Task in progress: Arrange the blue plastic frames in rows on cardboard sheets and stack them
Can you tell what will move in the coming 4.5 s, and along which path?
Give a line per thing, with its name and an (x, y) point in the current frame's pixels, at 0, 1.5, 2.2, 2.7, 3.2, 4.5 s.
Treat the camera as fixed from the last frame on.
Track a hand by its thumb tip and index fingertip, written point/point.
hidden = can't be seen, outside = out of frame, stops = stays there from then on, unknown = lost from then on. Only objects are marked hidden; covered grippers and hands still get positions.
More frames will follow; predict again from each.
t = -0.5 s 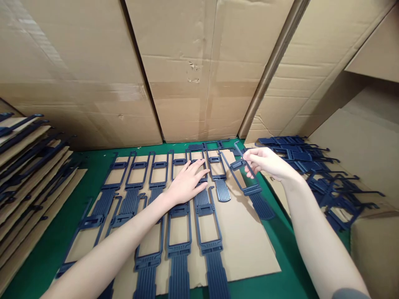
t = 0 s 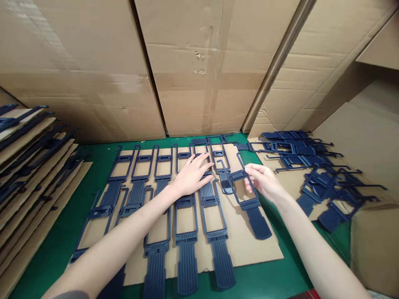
blue plastic frame: (247, 198) (252, 207) (240, 222) (241, 222) (240, 222) (235, 220)
right hand: (245, 169)/(245, 172) (242, 188)/(234, 185) (236, 198)/(227, 194) (234, 197)/(226, 194) (232, 200)/(226, 195) (267, 164)/(275, 156)

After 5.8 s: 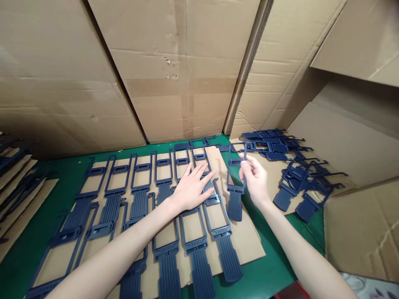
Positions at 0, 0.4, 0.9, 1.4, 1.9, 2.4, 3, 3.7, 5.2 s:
blue plastic frame: (236, 183) (236, 184) (240, 189) (228, 182) (227, 182) (222, 175) (221, 170) stops
right hand: (243, 163)/(239, 157) (235, 167)/(237, 163) (234, 167)/(233, 167) (235, 172)/(235, 170) (232, 179)/(233, 180) (229, 177)/(227, 171) (225, 170)/(220, 166) (250, 163)/(249, 152) (255, 151)/(249, 149)

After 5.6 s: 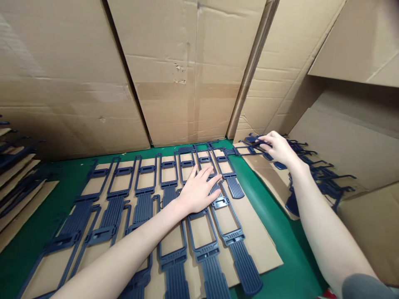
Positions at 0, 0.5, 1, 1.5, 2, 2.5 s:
blue plastic frame: (266, 149) (274, 157) (260, 215) (265, 226) (254, 227) (254, 229)
right hand: (261, 144)/(255, 142) (280, 150)/(277, 135) (247, 180)/(255, 186) (245, 185)/(258, 194) (241, 186)/(254, 196) (244, 182)/(255, 199)

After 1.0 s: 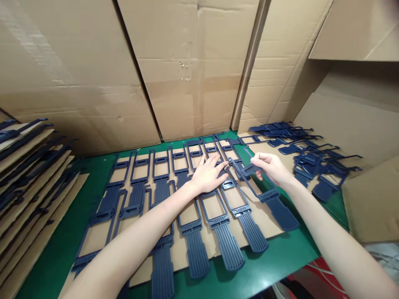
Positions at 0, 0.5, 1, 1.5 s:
blue plastic frame: (265, 191) (271, 202) (260, 205) (260, 206)
right hand: (251, 162)/(260, 167) (250, 168)/(263, 176) (246, 170)/(260, 179) (250, 166)/(261, 181)

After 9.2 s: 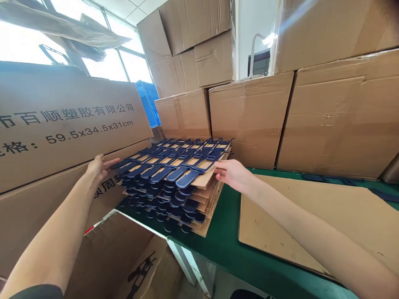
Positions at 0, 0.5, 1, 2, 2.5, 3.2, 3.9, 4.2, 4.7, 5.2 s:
cardboard sheet: (171, 161) (207, 152) stops
blue plastic frame: hidden hidden outside outside outside (259, 188) (256, 192) (279, 196) (286, 197) (270, 194)
left hand: (105, 156)/(109, 156) (97, 154)/(97, 146) unknown
right hand: (214, 165)/(215, 163) (238, 173)/(235, 170) outside outside outside (268, 189)/(259, 190) (272, 190)/(264, 194) (283, 183)/(278, 189) (292, 186)/(285, 190) (277, 187)/(271, 186)

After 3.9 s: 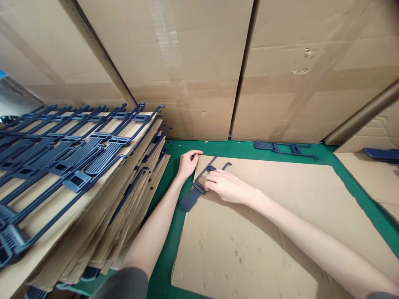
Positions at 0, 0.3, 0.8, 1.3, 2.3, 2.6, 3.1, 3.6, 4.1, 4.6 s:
blue plastic frame: (201, 184) (224, 191) (232, 186) (215, 186) (210, 180) stops
blue plastic frame: (279, 148) (279, 148) (279, 148) (279, 148) (277, 147) (273, 144) (268, 201) (277, 202) stops
left hand: (197, 155)/(203, 154) (196, 155)/(203, 154) (195, 158)/(203, 153) (199, 152)/(203, 151) (205, 156)/(201, 149) stops
right hand: (216, 185)/(207, 191) (228, 178)/(221, 188) (238, 175)/(231, 181) (223, 177)/(217, 175) (276, 149)/(274, 147) (276, 142)/(269, 143) (266, 195)/(260, 201) (277, 201)/(265, 199) stops

